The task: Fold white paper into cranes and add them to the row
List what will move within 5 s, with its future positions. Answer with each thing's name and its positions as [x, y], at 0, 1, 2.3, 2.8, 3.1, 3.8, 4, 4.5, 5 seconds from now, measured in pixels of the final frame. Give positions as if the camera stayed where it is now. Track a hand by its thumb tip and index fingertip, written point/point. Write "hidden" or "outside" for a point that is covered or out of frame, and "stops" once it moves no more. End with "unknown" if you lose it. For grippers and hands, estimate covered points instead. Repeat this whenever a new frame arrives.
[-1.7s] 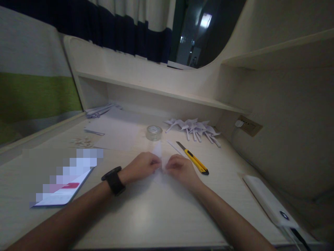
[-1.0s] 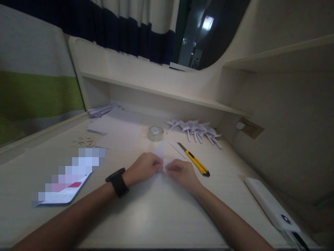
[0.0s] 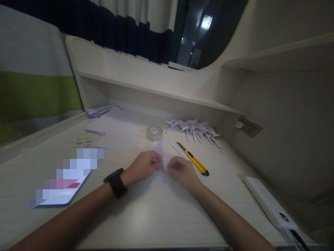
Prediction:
white folded paper pinwheel: [163, 160] [164, 160] [168, 154] stops
left hand: [159, 164]/[161, 165] [162, 164]/[162, 167] [167, 162]/[167, 164] [164, 157]/[166, 160] [166, 159]/[167, 161] [166, 160]/[167, 165] [166, 160]/[166, 166] [166, 161]/[165, 167] [165, 161]/[164, 168]
right hand: [166, 171]/[169, 169] [166, 172]/[171, 165] [179, 157]/[181, 151] [178, 159]/[179, 153] [176, 161]/[177, 154] [175, 161]/[176, 155] [175, 162]/[176, 155] [173, 164]/[174, 158] [172, 167]/[173, 156]

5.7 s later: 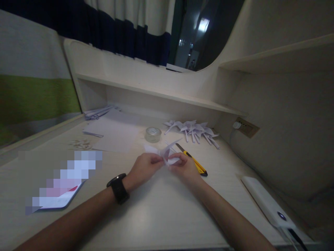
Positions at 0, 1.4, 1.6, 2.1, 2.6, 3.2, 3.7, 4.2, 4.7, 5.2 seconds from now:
left hand: [163, 162]/[164, 167] [161, 164]/[165, 166] [162, 163]/[165, 164] [158, 154]/[156, 151] [162, 154]/[165, 152] [162, 153]/[166, 158] [161, 154]/[165, 157] [162, 155]/[167, 152] [159, 151]/[160, 149] [158, 151]/[161, 150]
right hand: [167, 169]/[169, 159] [166, 170]/[172, 158] [167, 168]/[173, 156] [170, 163]/[176, 153] [173, 163]/[176, 154] [174, 159]/[176, 155] [178, 158]/[175, 159] [176, 160]/[174, 160] [177, 157]/[176, 159] [176, 162]/[175, 155]

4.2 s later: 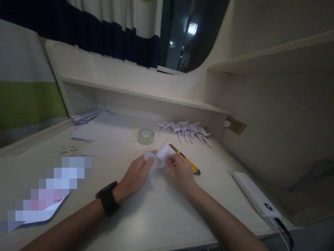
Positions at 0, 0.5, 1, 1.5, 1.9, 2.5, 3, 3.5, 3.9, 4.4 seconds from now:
left hand: [154, 157]/[159, 153] [151, 153]/[153, 151] [150, 152]/[153, 152] [150, 154]/[149, 150] [158, 167]/[160, 167] [157, 170]/[159, 171] [156, 168]/[159, 168] [153, 167]/[155, 168] [154, 170]/[157, 171] [154, 169]/[154, 167]
right hand: [169, 161]/[167, 161] [170, 158]/[169, 159] [169, 163]/[167, 155] [160, 171]/[160, 174] [162, 163]/[162, 165] [166, 159]/[164, 154] [157, 163]/[156, 162] [162, 161]/[162, 160] [163, 162]/[166, 162] [162, 164]/[164, 164]

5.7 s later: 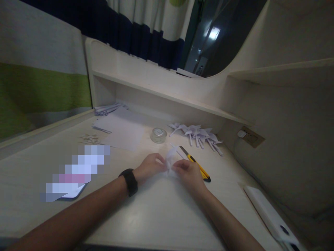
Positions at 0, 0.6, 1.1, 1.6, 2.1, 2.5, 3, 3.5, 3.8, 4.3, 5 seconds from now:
yellow utility knife: [197, 165] [197, 165] [197, 165] [197, 165] [197, 165] [197, 165] [197, 165] [194, 160] [193, 162] [200, 174] [192, 191]
right hand: [174, 168]/[173, 168] [174, 168]/[171, 168] [176, 171]/[171, 171] [177, 175]/[170, 173] [176, 177]/[171, 173] [178, 173]/[173, 170] [178, 167]/[173, 165] [188, 158]/[188, 154] [189, 162]/[191, 157] [198, 176]/[194, 165] [191, 198]/[180, 184]

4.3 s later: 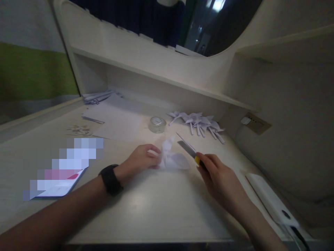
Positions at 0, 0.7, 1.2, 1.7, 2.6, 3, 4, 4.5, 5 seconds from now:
yellow utility knife: [202, 164] [195, 182] [194, 182] [194, 182] [184, 191] [182, 189] [187, 190] [188, 192] [217, 165]
right hand: [201, 167]/[197, 156] [193, 189]/[182, 176] [192, 189]/[181, 176] [192, 191]/[181, 179] [186, 199]/[176, 183] [192, 198]/[176, 182] [187, 197]/[178, 177] [195, 201]/[178, 179] [215, 168]/[213, 161]

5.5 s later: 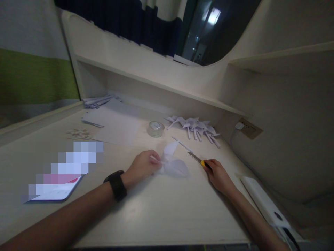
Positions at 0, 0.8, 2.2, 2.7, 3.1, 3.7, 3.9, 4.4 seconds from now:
white folded paper pinwheel: [168, 163] [168, 157] [166, 155] [166, 155] [166, 155] [166, 152] stops
yellow utility knife: [207, 166] [214, 172] stops
left hand: [162, 166]/[159, 163] [162, 164]/[162, 163] [165, 160]/[165, 166] [165, 161]/[165, 167] [164, 162]/[164, 168] [163, 160]/[163, 159] [163, 161]/[159, 158] [165, 160]/[159, 156]
right hand: [206, 166]/[202, 163] [172, 158]/[172, 160] [170, 160]/[169, 161] [169, 162]/[168, 163] [168, 165]/[167, 164] [168, 163]/[168, 161] stops

